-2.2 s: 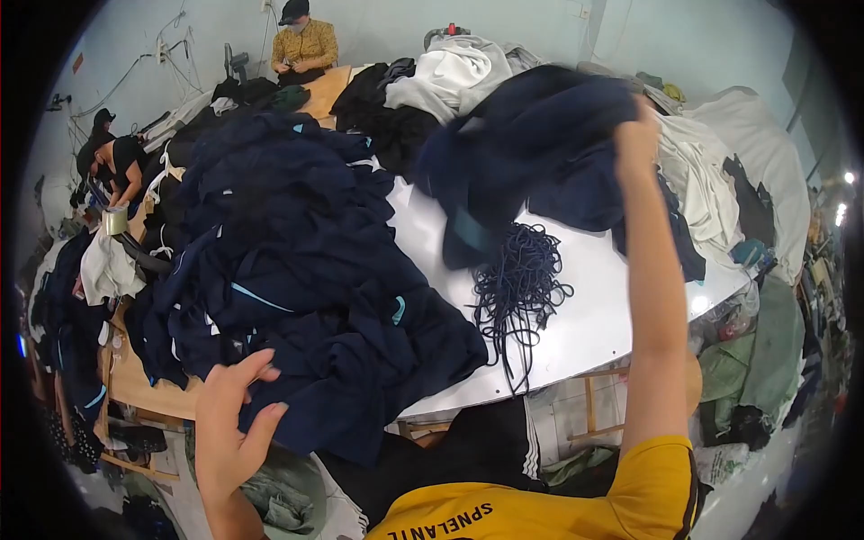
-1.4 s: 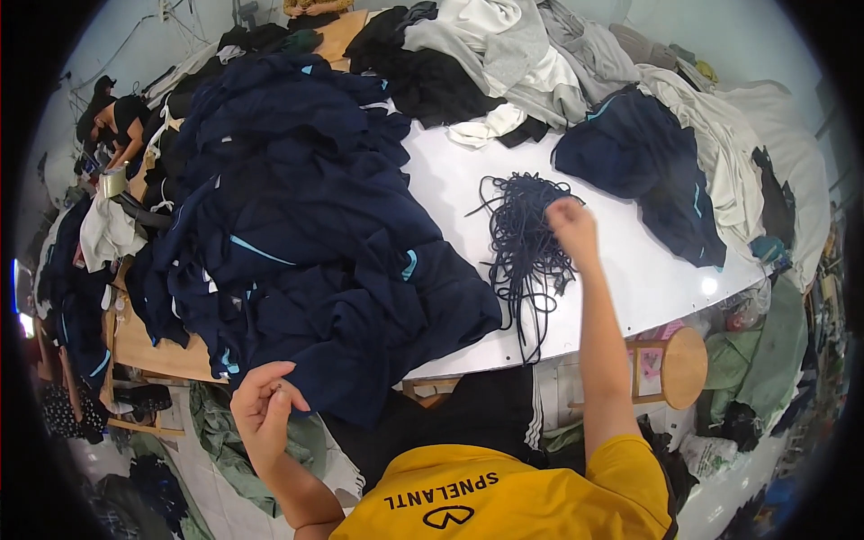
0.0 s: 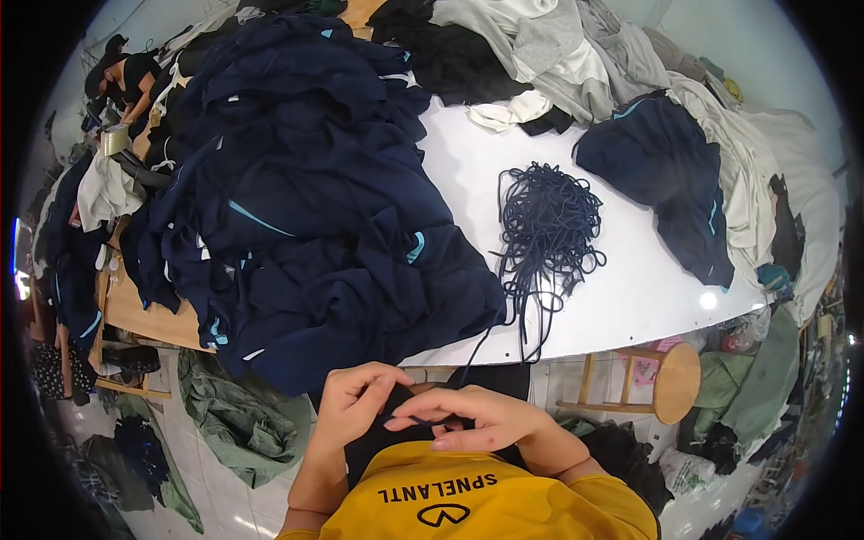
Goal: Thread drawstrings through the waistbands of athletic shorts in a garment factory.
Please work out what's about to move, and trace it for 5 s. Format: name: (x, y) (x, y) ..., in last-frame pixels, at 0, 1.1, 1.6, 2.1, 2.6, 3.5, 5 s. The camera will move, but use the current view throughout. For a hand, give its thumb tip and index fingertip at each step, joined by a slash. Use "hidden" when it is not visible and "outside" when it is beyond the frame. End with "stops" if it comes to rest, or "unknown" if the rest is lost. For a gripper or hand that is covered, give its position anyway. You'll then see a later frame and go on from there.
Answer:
navy drawstring: (466, 367) (472, 400) (391, 313) (493, 344) (465, 331) (447, 375) (419, 362)
metal threading needle: hidden (232, 347) (265, 342) (310, 334) (370, 323) (374, 336) (374, 367)
left hand: (389, 382)/(408, 374) (175, 348)/(191, 353) (425, 352)/(434, 365) (454, 405)/(435, 417) (303, 316)/(320, 277) (312, 330)/(325, 290) (377, 360)/(405, 353)
right hand: (436, 446)/(398, 415) (731, 308)/(693, 274) (471, 360)/(463, 306) (576, 276)/(566, 258) (470, 338)/(466, 351) (454, 347)/(448, 357) (424, 386)/(412, 342)

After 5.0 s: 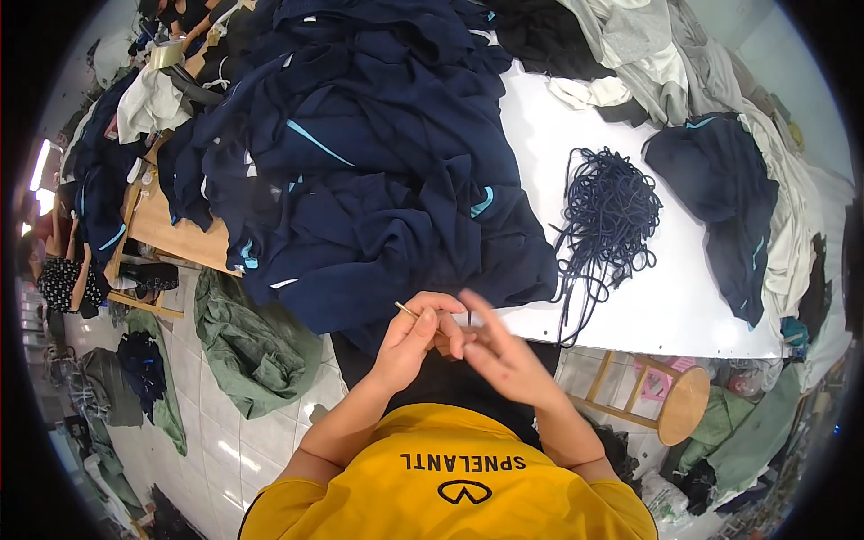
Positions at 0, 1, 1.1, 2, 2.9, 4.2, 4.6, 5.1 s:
navy athletic shorts: (439, 250) (345, 288) (381, 259) (411, 244) (416, 264) (456, 269) (444, 267) (446, 269)
navy drawstring: (468, 321) (527, 325) (531, 325) hidden hidden (557, 328) (553, 325) hidden
metal threading needle: (421, 317) (551, 235) (560, 229) (510, 261) (563, 245) (642, 218) (575, 230) (487, 304)
left hand: (427, 310)/(458, 308) (244, 358)/(261, 309) (212, 198)/(237, 173) (405, 288)/(397, 279) (382, 279)/(400, 283) (390, 338)/(417, 330) (413, 308)/(434, 296) (378, 292)/(391, 287)
right hand: (467, 347)/(463, 298) (529, 294)/(523, 281) (545, 260)/(547, 241) (499, 299)/(504, 290) (562, 278)/(551, 268) (608, 260)/(622, 254) (565, 273)/(583, 234) (532, 322)/(522, 306)

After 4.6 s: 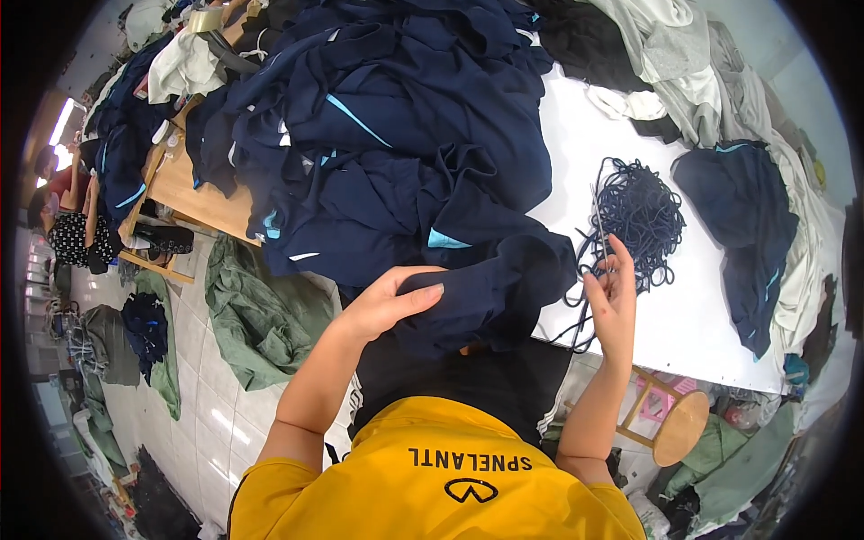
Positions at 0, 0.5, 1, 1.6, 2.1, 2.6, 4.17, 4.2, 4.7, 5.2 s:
navy athletic shorts: (473, 256) (473, 259) (473, 259) (474, 262) (483, 263) (485, 259) (488, 263) (491, 263) (504, 248) (510, 265)
metal threading needle: (601, 236) (510, 298) (504, 299) (507, 325) (516, 338) (525, 335) hidden hidden hidden hidden
left hand: (438, 293)/(458, 284) (402, 275)/(416, 271) (409, 278)/(420, 284) (419, 300)/(427, 307) (445, 354)/(453, 336) (486, 341)/(486, 320) (455, 324)/(451, 313) (442, 316)/(439, 304) (496, 293)/(506, 277) (518, 332)/(513, 315)
right hand: (587, 278)/(608, 241) (551, 321)/(544, 304) (548, 318)/(542, 303) (547, 336)/(537, 328) (539, 338)/(538, 332) (494, 348)/(498, 309) (536, 287)/(517, 285) (553, 277)/(527, 289) (513, 312)/(519, 260) (586, 262)/(596, 277)

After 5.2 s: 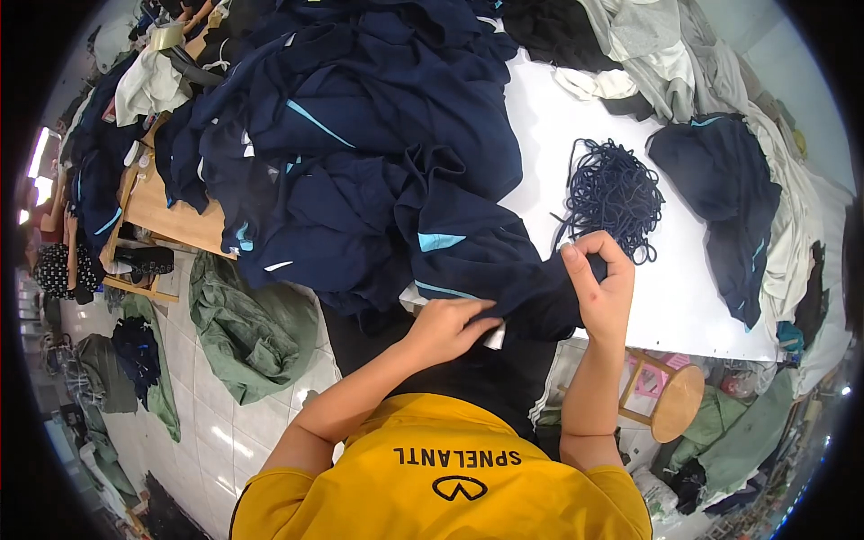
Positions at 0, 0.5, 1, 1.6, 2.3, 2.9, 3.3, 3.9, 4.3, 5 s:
navy athletic shorts: (483, 256) (474, 255) (477, 258) (481, 270) (463, 263) (496, 267) (497, 274) (501, 280) (491, 280) (484, 278)
left hand: (498, 324)/(492, 306) (481, 320)/(472, 314) (486, 314)/(482, 295) (492, 342)/(465, 345) (368, 271)/(372, 262) (509, 278)/(517, 260) (502, 330)/(504, 320) (516, 329)/(509, 337) (523, 347)/(512, 353) (518, 325)/(516, 318)
right hand: (561, 248)/(573, 262) (498, 326)/(530, 285) (523, 337)/(523, 263) (552, 270)/(556, 259) (578, 293)/(566, 258) (541, 280)/(553, 228) (610, 249)/(617, 245) (628, 285)/(630, 281) (596, 269)/(602, 262) (597, 304)/(605, 297)

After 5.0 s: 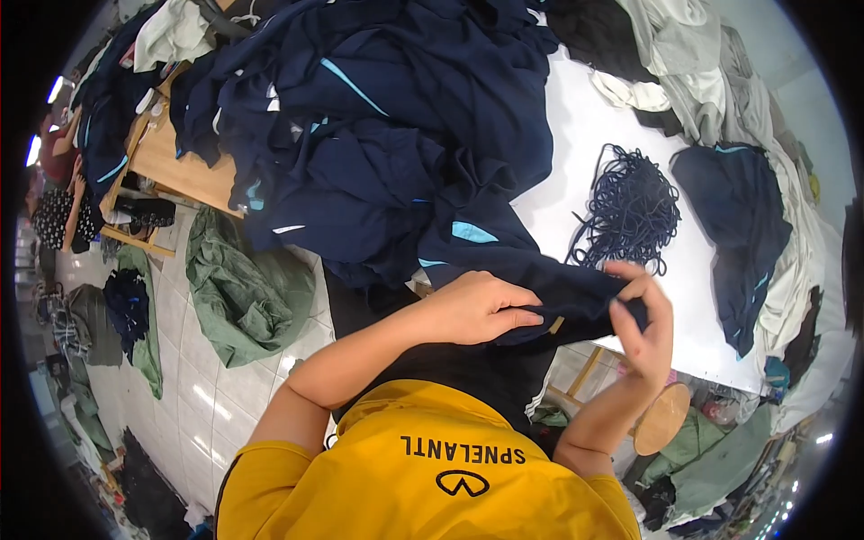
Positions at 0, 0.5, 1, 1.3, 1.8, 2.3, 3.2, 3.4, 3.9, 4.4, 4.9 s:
navy athletic shorts: (506, 267) (507, 285) (505, 291) (505, 289) (495, 280) (426, 246) (537, 294) (530, 292) (513, 296) (537, 312) (513, 306)
left hand: (535, 319)/(532, 312) (488, 348)/(461, 328) (484, 352)/(467, 336) (495, 357)/(478, 339) (519, 350)/(500, 342) (309, 180)/(305, 157) (506, 347)/(480, 333) (510, 351)/(485, 337) (449, 225)/(455, 210) (503, 287)/(494, 276) (470, 347)/(475, 329)
right hand: (614, 309)/(623, 304) (587, 332)/(597, 333) (593, 350)/(610, 353) (587, 345)/(604, 351) (518, 360)/(581, 256) (547, 340)/(566, 287) (646, 299)/(655, 308) (593, 313)/(602, 307) (617, 365)/(627, 298) (613, 314)/(614, 307) (592, 329)/(591, 329)

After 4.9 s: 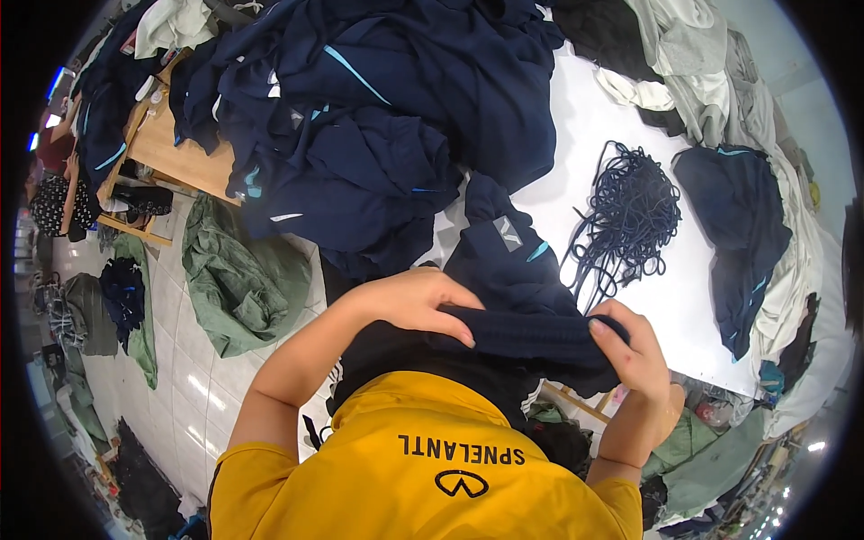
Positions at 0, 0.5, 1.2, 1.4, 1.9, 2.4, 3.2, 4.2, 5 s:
navy athletic shorts: (513, 300) (507, 286) (457, 195) (532, 261) (517, 273) (524, 280) (522, 275) (518, 281) (516, 283)
left hand: (469, 341)/(474, 323) (508, 341)/(495, 325) (367, 83)/(348, 70) (502, 207)/(518, 198) (537, 344)/(540, 329) (486, 307)/(486, 300) (515, 339)/(519, 321) (492, 299)/(480, 301) (509, 346)/(495, 344)
right hand: (592, 325)/(592, 325) (530, 359)/(534, 318) (567, 369)/(575, 317) (554, 376)/(690, 323) (585, 358)/(591, 332) (586, 350)/(598, 279) (589, 343)/(601, 344) (550, 341)/(553, 334) (559, 346)/(583, 356)

